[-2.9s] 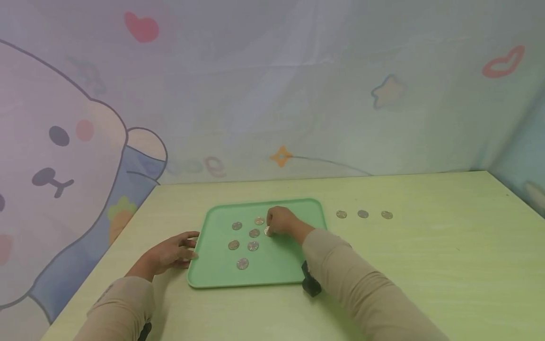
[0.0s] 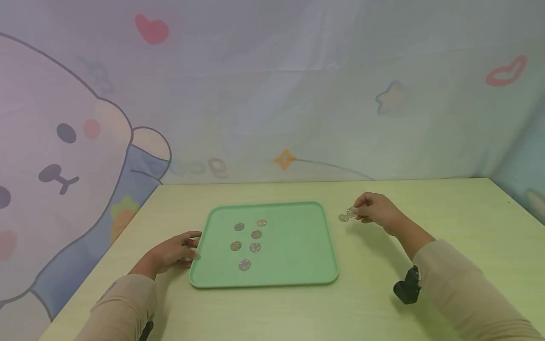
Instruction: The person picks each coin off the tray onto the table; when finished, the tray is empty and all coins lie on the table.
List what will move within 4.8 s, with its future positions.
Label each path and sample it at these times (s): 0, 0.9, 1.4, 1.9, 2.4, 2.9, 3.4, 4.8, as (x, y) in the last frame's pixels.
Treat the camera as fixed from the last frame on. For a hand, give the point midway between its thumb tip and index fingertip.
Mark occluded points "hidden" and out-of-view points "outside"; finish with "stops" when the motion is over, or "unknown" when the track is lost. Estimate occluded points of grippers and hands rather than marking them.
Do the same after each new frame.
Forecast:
silver coin: hidden (391, 212) (408, 213) (414, 219) stops

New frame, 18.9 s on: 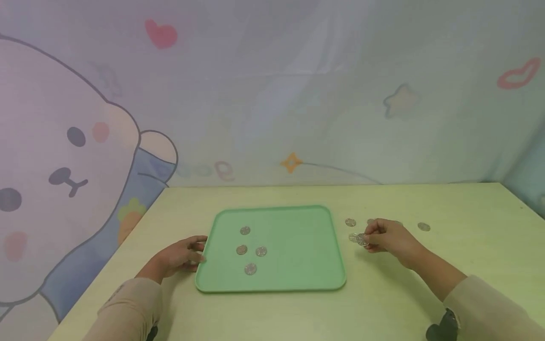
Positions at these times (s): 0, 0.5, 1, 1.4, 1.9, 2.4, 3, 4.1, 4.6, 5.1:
dull silver coin: (363, 240) (377, 240) stops
right hand: (357, 233) (370, 232) (369, 232) (370, 233) (372, 234) (367, 229) (340, 226) (285, 239) (267, 242) (262, 243)

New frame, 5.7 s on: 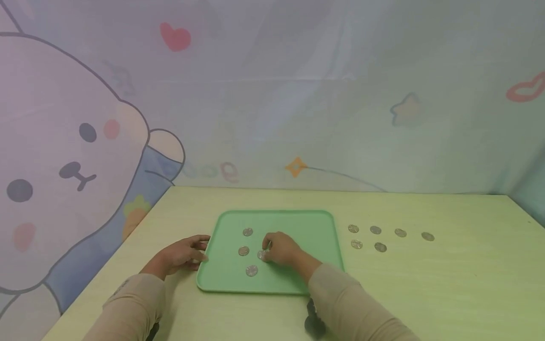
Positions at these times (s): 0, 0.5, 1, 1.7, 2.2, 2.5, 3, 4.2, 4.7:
silver coin: (262, 255) (263, 254) (265, 253) (280, 249) (306, 246) (325, 244) (352, 246) (400, 247) (409, 250)
right hand: (262, 249) (265, 248) (265, 246) (279, 241) (305, 240) (322, 239) (348, 239) (391, 242) (400, 242)

